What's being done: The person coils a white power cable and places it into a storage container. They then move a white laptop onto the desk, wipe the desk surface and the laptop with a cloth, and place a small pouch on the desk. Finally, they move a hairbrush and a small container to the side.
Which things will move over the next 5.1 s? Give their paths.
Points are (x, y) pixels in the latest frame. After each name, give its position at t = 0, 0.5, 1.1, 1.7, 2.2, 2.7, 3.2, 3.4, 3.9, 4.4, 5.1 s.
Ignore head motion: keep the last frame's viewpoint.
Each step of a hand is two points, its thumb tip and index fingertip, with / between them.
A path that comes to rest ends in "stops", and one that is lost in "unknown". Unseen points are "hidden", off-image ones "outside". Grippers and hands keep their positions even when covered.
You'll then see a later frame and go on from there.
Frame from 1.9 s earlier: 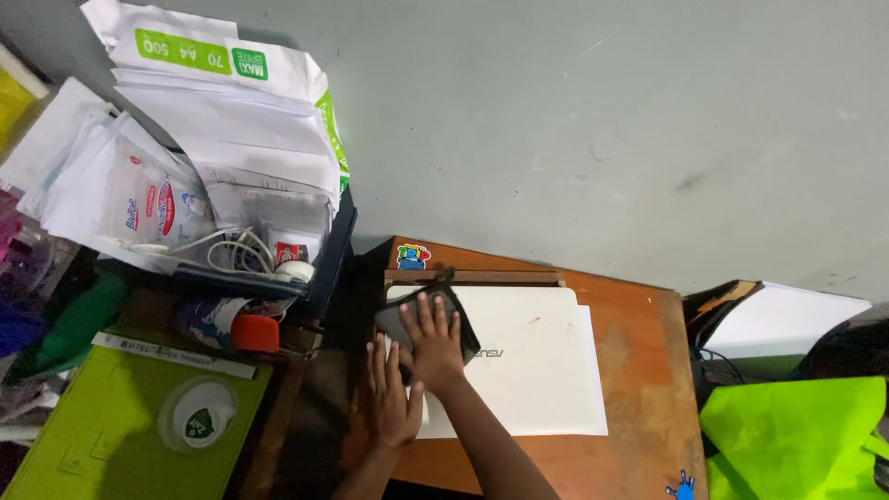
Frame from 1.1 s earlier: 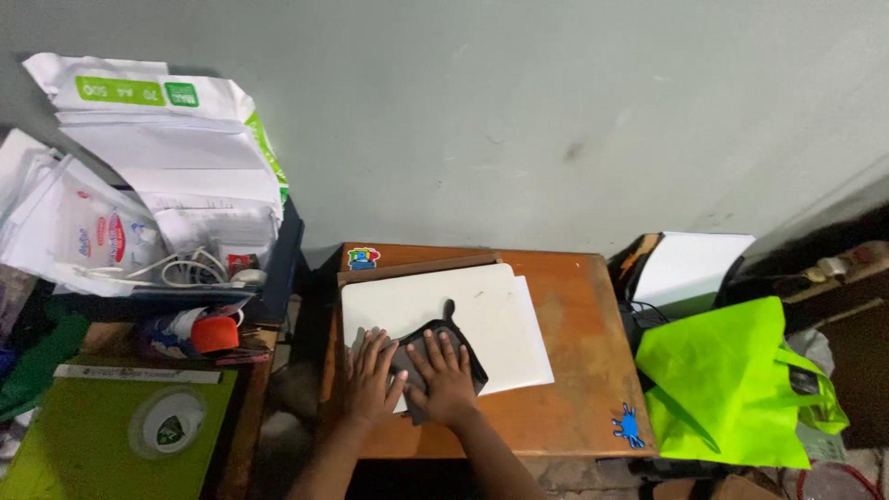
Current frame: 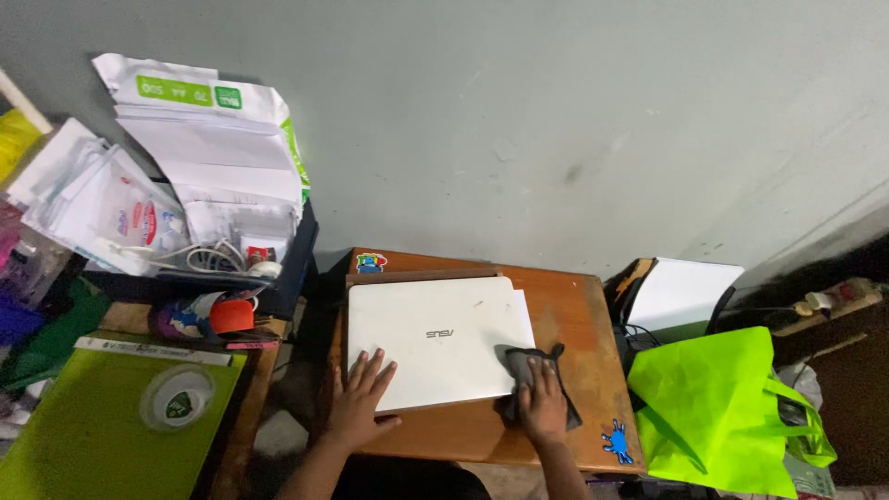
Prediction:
dark grey cloth: (539, 385) (575, 410) (578, 409) (578, 409) (578, 409) (578, 409) (577, 412) (576, 411) (571, 409) (488, 417) (400, 422)
white ASUS laptop: (436, 342) (437, 344) (440, 342) (439, 338) (437, 336) (440, 339) (438, 335) (436, 333) (435, 325) (439, 313) (442, 306)
left hand: (402, 423)/(393, 364) (404, 415)/(395, 367) (402, 416)/(367, 353) (398, 410)/(368, 350) (395, 406)/(373, 360) (411, 428)/(408, 430) (421, 415)/(416, 405) (420, 410)/(415, 407) (414, 400)/(407, 404) (421, 381)/(410, 381) (425, 368)/(416, 366)
right hand: (524, 387)/(532, 358) (552, 405)/(569, 378) (511, 403)/(546, 371) (510, 400)/(548, 349) (503, 399)/(548, 356) (501, 405)/(545, 362) (524, 405)/(554, 372) (536, 403)/(564, 388) (556, 401)/(565, 393) (482, 433)/(488, 416) (342, 451)/(344, 412)

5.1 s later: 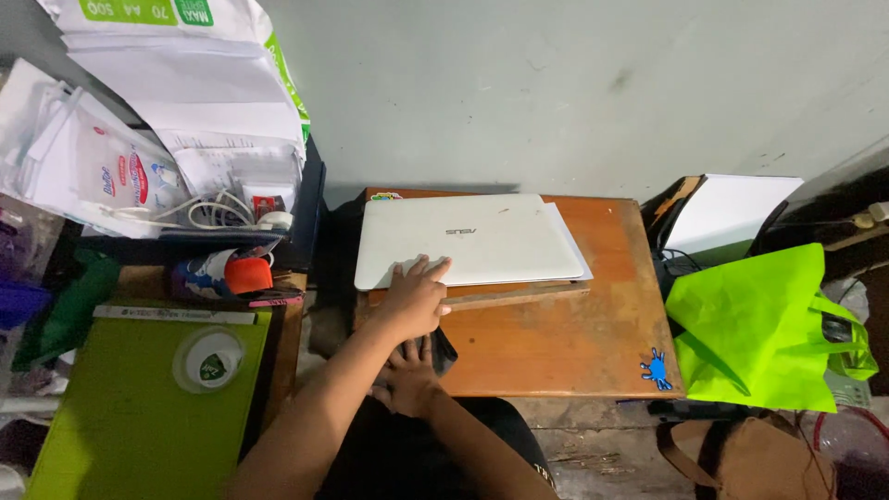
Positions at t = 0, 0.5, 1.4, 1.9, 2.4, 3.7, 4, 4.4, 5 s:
dark grey cloth: (424, 361) (495, 339) (458, 353) (432, 343) (560, 315) (621, 348) (633, 354) stops
white ASUS laptop: (460, 240) (458, 242) (457, 241) (455, 244) (459, 249) (458, 272) (462, 272) (458, 274) (455, 269)
left hand: (446, 306)/(436, 306) (440, 309)/(433, 301) (437, 306)/(429, 311) (439, 317)/(430, 310) (438, 323)/(429, 317) (448, 349)/(442, 354) (409, 319)/(390, 300) (381, 318)/(367, 316) (380, 321)/(371, 319)
right hand: (368, 393)/(365, 355) (461, 345)/(474, 309) (427, 363)/(429, 329) (408, 328)/(418, 310) (535, 310)/(554, 290) (602, 333)/(633, 323) (603, 338)/(627, 316) (558, 312)/(561, 322) (554, 298)/(563, 311)

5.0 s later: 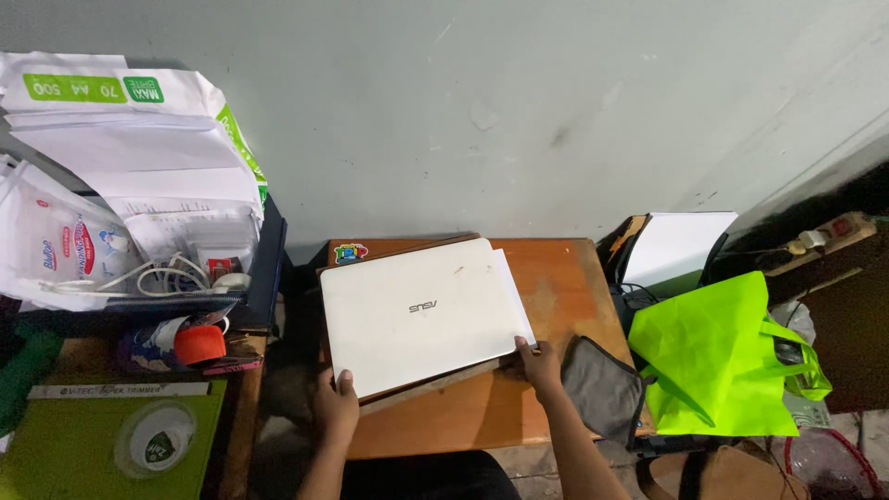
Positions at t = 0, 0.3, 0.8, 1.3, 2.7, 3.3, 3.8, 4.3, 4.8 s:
pen holder with orange hairbrush: (171, 347) (171, 347) (171, 347) (171, 347) (201, 347) (211, 341) (288, 323) (423, 311) (546, 274)
left hand: (345, 374)/(337, 372) (346, 377)/(338, 374) (352, 376)/(336, 369) (308, 372)/(308, 361) (197, 370)/(185, 318) (219, 367)/(193, 310) (295, 353)/(263, 295) (415, 344)/(399, 288) (529, 303)/(522, 253)
right hand: (519, 338)/(529, 349) (520, 339)/(526, 351) (516, 339)/(545, 334) (446, 332)/(450, 320) (235, 359)/(247, 354) (241, 351)/(251, 349) (306, 342)/(320, 324) (405, 342)/(432, 304) (519, 294)/(545, 276)

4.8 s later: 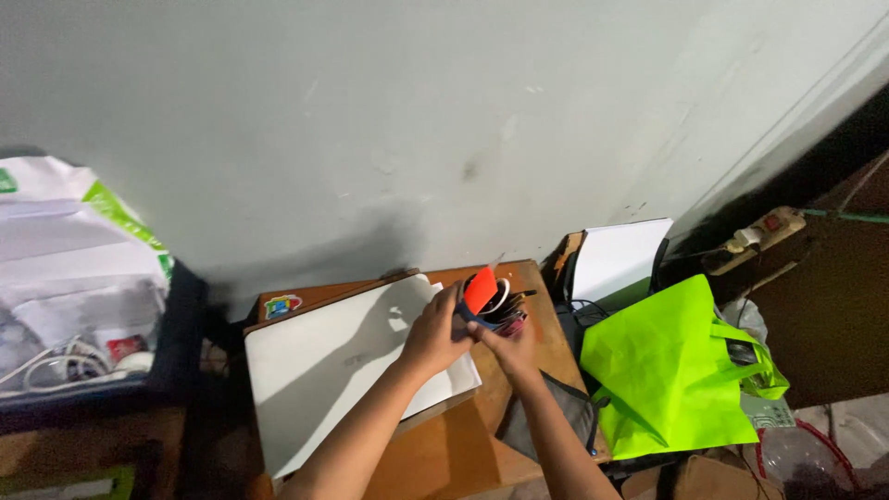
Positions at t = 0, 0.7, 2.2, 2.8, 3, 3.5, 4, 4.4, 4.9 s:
pen holder with orange hairbrush: (485, 306) (536, 261) stops
left hand: (472, 338)/(460, 285) (507, 291)/(504, 267) (513, 291)/(510, 265) (460, 321)/(456, 294) (432, 334)/(430, 306) (357, 380)/(356, 352) (291, 411)/(294, 385) (209, 444)/(216, 420) (102, 491)/(118, 464)
right hand: (460, 329)/(487, 306) (515, 277)/(547, 258) (531, 302)/(558, 303) (482, 319)/(486, 313) (452, 327)/(455, 321) (382, 361)/(383, 358) (327, 396)/(327, 393) (261, 430)/(263, 428) (192, 470)/(195, 470)

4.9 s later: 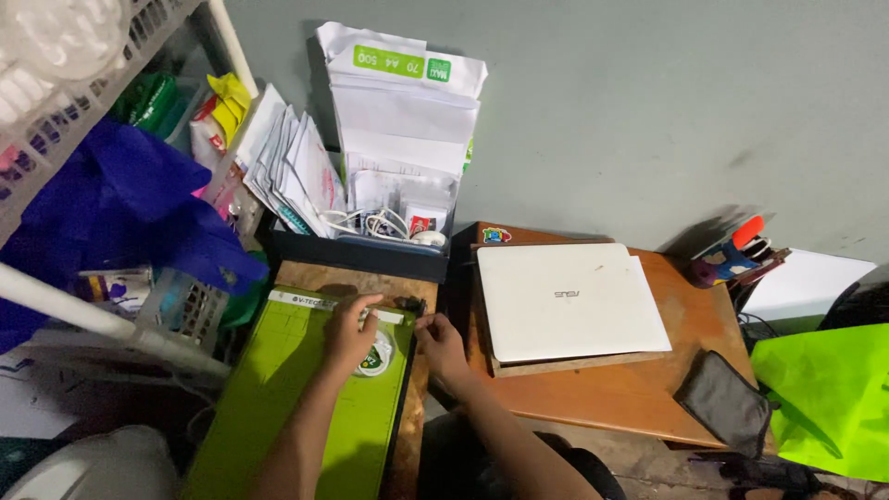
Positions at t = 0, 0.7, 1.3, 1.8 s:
small clear round container: (371, 353) (374, 347) (387, 346) (488, 323)
left hand: (371, 312)/(381, 299) (366, 327)/(372, 320) (378, 320)/(381, 310) (471, 298)/(478, 291)
right hand: (418, 325)/(417, 327) (395, 345)/(392, 330) (407, 342)/(404, 335) (497, 325)/(495, 310)

